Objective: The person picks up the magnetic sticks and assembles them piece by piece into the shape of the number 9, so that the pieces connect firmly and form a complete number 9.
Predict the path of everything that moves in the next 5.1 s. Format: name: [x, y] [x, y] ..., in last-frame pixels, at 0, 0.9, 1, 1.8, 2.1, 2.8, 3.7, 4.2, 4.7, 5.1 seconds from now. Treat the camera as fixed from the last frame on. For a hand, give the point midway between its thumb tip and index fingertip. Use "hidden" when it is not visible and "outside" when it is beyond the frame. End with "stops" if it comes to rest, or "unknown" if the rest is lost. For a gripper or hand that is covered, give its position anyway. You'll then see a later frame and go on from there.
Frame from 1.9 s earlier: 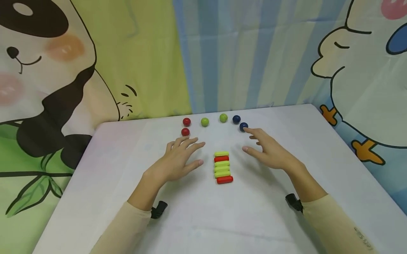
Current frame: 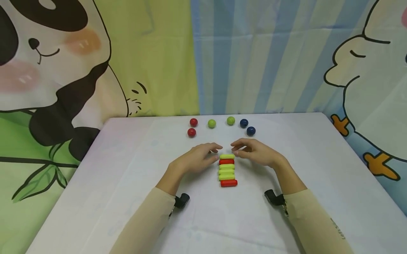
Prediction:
yellow-green magnetic stick: [227, 157] [226, 155] [225, 154] [221, 150] stops
right hand: [232, 151] [230, 155] [229, 155] [225, 151] [224, 148] [223, 146] [247, 133] [249, 130] [250, 133] [250, 136]

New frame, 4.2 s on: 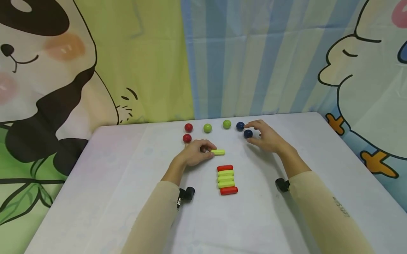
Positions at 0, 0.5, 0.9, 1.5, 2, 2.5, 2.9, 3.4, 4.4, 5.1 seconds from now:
blue magnetic ball: [248, 134] [248, 134] [250, 139] [246, 139] [240, 144] [234, 149] stops
left hand: [213, 153] [213, 153] [214, 153] [214, 152] [214, 152] [214, 151] [213, 151] [214, 150] [211, 145] [194, 139]
right hand: [246, 133] [247, 136] [247, 139] [243, 140] [238, 146] [232, 151] stops

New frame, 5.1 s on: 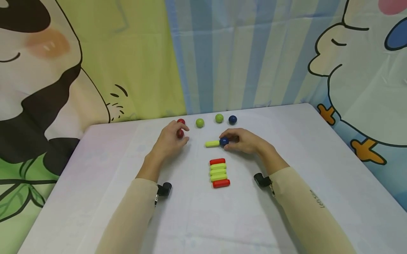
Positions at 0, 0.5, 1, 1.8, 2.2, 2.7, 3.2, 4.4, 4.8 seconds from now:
red magnetic ball: [180, 133] [179, 133] [179, 134] [181, 140] [193, 143] [199, 145] [201, 145] [201, 145] hidden
left hand: [186, 134] [180, 133] [179, 135] [183, 139] [193, 143] [200, 146] [201, 146] [202, 143] [205, 144]

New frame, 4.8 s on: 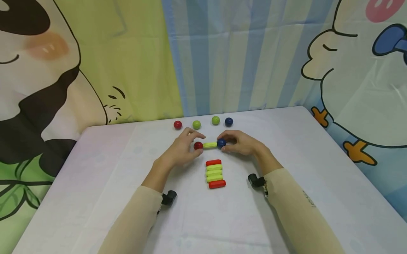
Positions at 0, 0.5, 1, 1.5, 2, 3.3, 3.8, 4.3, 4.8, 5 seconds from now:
red magnetic stick: [214, 162] [214, 162] [214, 162] [214, 162] [214, 160] [207, 153] [198, 153] stops
left hand: [202, 145] [211, 152] [216, 158] [217, 160] [216, 159] [209, 154] [200, 154] [196, 155] [193, 156] [194, 158]

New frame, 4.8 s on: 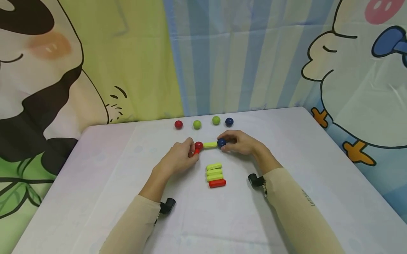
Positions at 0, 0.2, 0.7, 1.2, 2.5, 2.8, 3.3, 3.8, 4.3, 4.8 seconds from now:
red magnetic ball: [179, 125] [179, 125] [179, 125] [179, 125] [179, 125] [179, 125] [179, 125] [178, 125] [179, 132] [182, 145]
left hand: [193, 155] [195, 157] [198, 158] [198, 159] [181, 144] [175, 139] [171, 126] [179, 126] [179, 132] [182, 146]
right hand: [218, 144] [218, 144] [218, 144] [218, 144] [214, 140] [207, 142] [199, 145] [197, 152] stops

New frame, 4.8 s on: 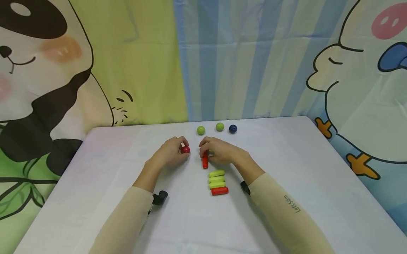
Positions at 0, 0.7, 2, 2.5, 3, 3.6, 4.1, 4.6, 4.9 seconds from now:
red magnetic stick: [205, 162] [205, 160] [204, 160] [205, 159] [204, 157] [205, 155] stops
red magnetic ball: [186, 150] [196, 167] [204, 170] [205, 170] [205, 168] stops
left hand: [186, 151] [195, 169] [200, 172] [201, 171] [201, 169] stops
right hand: [204, 158] [204, 157] [208, 152] [225, 148] [224, 147] [220, 149] [214, 172] stops

